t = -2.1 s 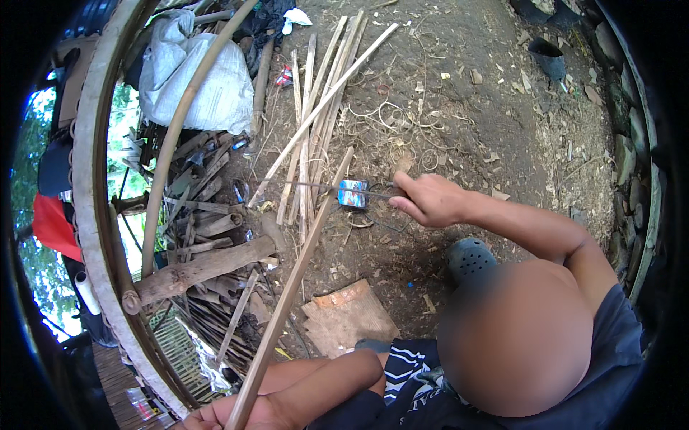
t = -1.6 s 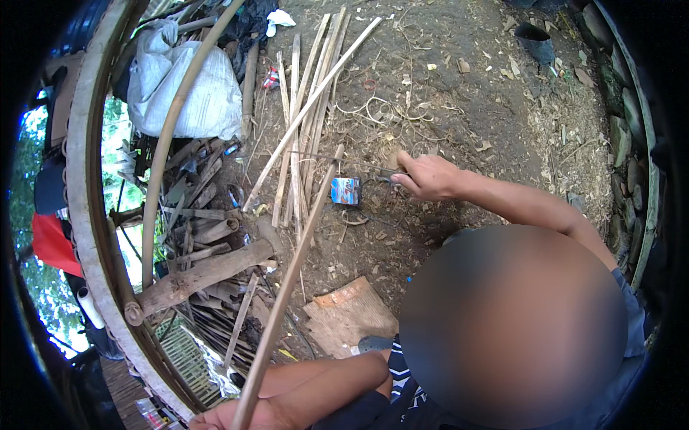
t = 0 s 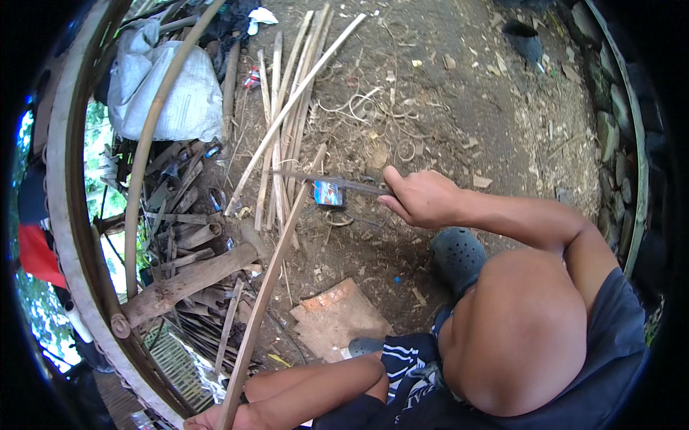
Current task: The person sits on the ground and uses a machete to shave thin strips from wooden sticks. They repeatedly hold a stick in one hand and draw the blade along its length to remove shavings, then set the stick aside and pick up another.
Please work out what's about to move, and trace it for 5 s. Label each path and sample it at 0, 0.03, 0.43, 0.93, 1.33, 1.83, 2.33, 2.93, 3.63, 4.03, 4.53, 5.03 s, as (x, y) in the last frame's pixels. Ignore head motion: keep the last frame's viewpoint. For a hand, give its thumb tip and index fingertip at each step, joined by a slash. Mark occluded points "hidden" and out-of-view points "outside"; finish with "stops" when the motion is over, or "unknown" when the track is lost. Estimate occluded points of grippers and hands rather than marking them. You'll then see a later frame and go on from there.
machete with dark handle: (353, 186) (351, 195) (366, 180) (377, 164) (282, 295) (305, 231) (316, 211) (356, 179) (363, 153) (366, 142) (370, 143) (371, 149)
long pale bamboo strip: (271, 274) (271, 274) (271, 275) (265, 297) (274, 316) (289, 301) (297, 300) (289, 296) (254, 331) (232, 350) (226, 346) (211, 282)
left hand: outside outside outside outside outside outside outside outside outside outside/(203, 428) outside/(207, 411) (206, 416)/(200, 397)
right hand: (384, 199)/(398, 185) (385, 205)/(399, 189) (396, 187)/(411, 178) (399, 179)/(412, 166) (351, 280)/(350, 250) (362, 234)/(373, 212) (368, 226)/(380, 209) (386, 196)/(399, 183) (390, 164)/(405, 157) (395, 156)/(408, 150) stops

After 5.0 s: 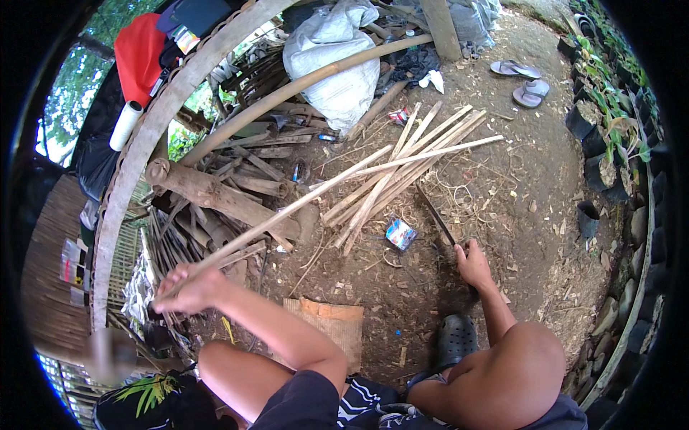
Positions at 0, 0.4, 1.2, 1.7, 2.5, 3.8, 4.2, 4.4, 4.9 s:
machete with dark handle: (445, 229) (447, 228) (432, 242) (437, 252) stops
long pale bamboo strip: (278, 218) (370, 154) (411, 166) hidden hidden hidden hidden hidden hidden
bundle of pale bamboo strips: (401, 167) (401, 167) (419, 158) (417, 163) (412, 164) (405, 172) (400, 181) (394, 181) (402, 192)
left hand: (154, 310)/(167, 291) (249, 225)/(265, 211) (387, 202)/(370, 171) (379, 196)/(373, 193) (362, 207)/(361, 191) (368, 220)/(360, 198) (368, 230)/(356, 212) (360, 222)/(352, 206) (368, 221)/(357, 202)
right hand: (457, 247)/(467, 248) (462, 246)/(472, 247) (429, 282)/(443, 260) (447, 170)/(441, 180) (427, 172)/(420, 167) (426, 176)/(389, 149) (430, 178)/(414, 162) (431, 175)/(421, 163) (434, 168)/(422, 161)

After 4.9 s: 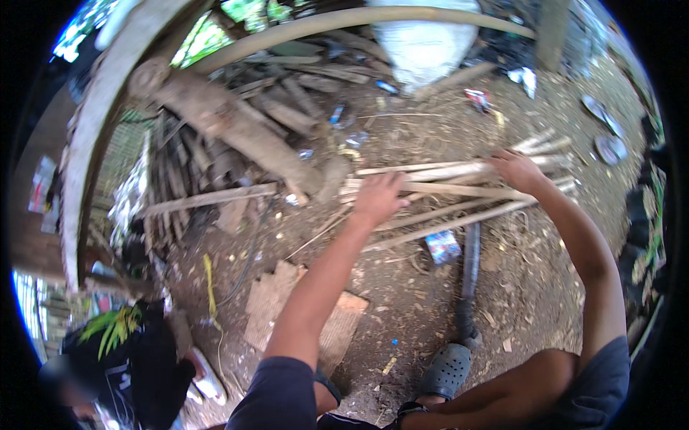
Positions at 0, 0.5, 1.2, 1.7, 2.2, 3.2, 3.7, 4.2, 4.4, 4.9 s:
bundle of pale bamboo strips: (458, 188) (467, 204) stops
weathered narrow bamboo slat: (207, 199) (207, 199) (206, 197) (194, 190) (178, 173) (186, 170) stops
left hand: (406, 203)/(401, 176) (319, 289)/(326, 272) (227, 192)/(232, 198) (186, 189)/(195, 187) (188, 168)/(194, 163) (211, 244)/(209, 237) (270, 369)/(270, 360) unknown
right hand: (498, 176)/(489, 161) (496, 244)/(482, 226) (466, 358)/(467, 342) (451, 354)/(454, 342) (455, 343)/(458, 333) (382, 138)/(389, 132) (302, 98)/(308, 100) (287, 74)/(291, 76) (285, 72)/(289, 76) (278, 71)/(284, 73)

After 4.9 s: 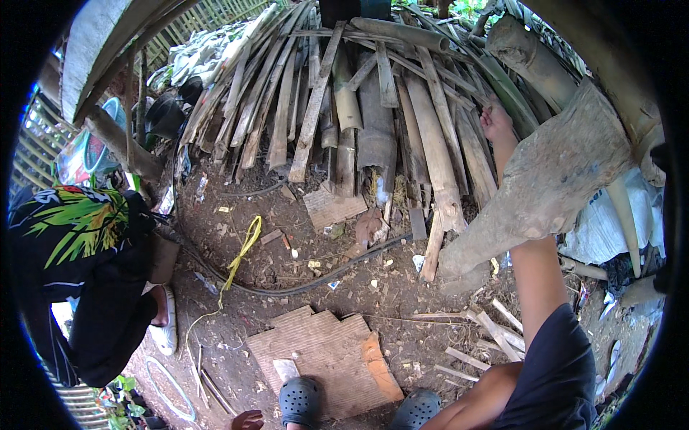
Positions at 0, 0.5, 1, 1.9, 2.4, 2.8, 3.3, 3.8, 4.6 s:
wide flat bamboo slat: (441, 71) (444, 75) (436, 77) (475, 83) (450, 72) (476, 86) (543, 176) (515, 190) (514, 348)
short bamboo tube: (401, 33) (401, 33) (401, 33) (411, 13) (377, 51) (394, 63) stops
right hand: (486, 97)/(487, 104) (481, 100)/(483, 104) (486, 106)/(491, 107) (519, 150)/(521, 147) (518, 157)/(519, 156) (534, 151)/(533, 150) (598, 256)/(593, 244) (538, 258)/(535, 254) outside

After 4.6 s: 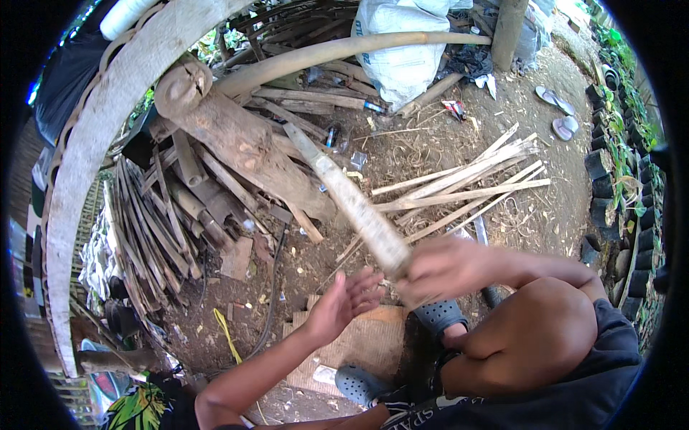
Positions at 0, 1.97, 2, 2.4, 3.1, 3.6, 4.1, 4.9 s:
wide flat bamboo slat: (355, 206) (406, 213) (407, 212) (393, 225) (402, 213) (396, 225) (398, 238) (396, 235)
thin pale bamboo strip: hidden (421, 201) (422, 201) (407, 217) (411, 209) (409, 238) (522, 197) (526, 190)
left hand: (343, 273)/(370, 270) (345, 284)/(351, 271) (344, 283)/(350, 271) (346, 281)/(353, 270) (341, 276)/(345, 269) (347, 277)/(350, 269) (354, 296)/(362, 277) (313, 280)/(349, 266)
right hand: (422, 301)/(411, 290) (373, 266)/(362, 257) (372, 266)/(361, 256) (378, 256)/(365, 246) (383, 252)/(368, 242) (405, 256)/(394, 259) (507, 218)/(511, 215) (420, 200)/(417, 200)

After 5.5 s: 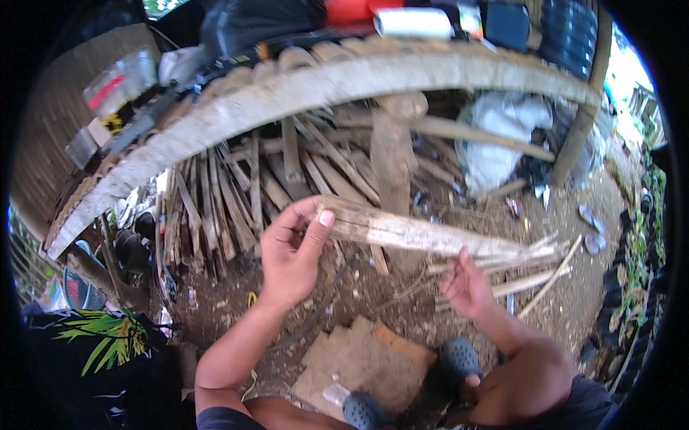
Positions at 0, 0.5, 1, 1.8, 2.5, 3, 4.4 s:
machete with dark handle: (510, 304) (510, 304) (510, 304) (535, 325) (582, 335) (591, 280) hidden
wide flat bamboo slat: (431, 238) (345, 255) (414, 236) (487, 227) (519, 217) (542, 222) (606, 231)
left hand: (325, 215)/(326, 201) (276, 150)/(254, 116) (353, 139)/(313, 78) (464, 82)/(433, 32) (514, 72)/(501, 68) (546, 79)/(521, 66) (589, 166)/(588, 88)
right hand: (465, 250)/(456, 255) (419, 318)/(392, 298) (487, 341)/(500, 333) (521, 362)/(530, 344) (584, 373)/(589, 360) (576, 312)/(575, 309) unknown

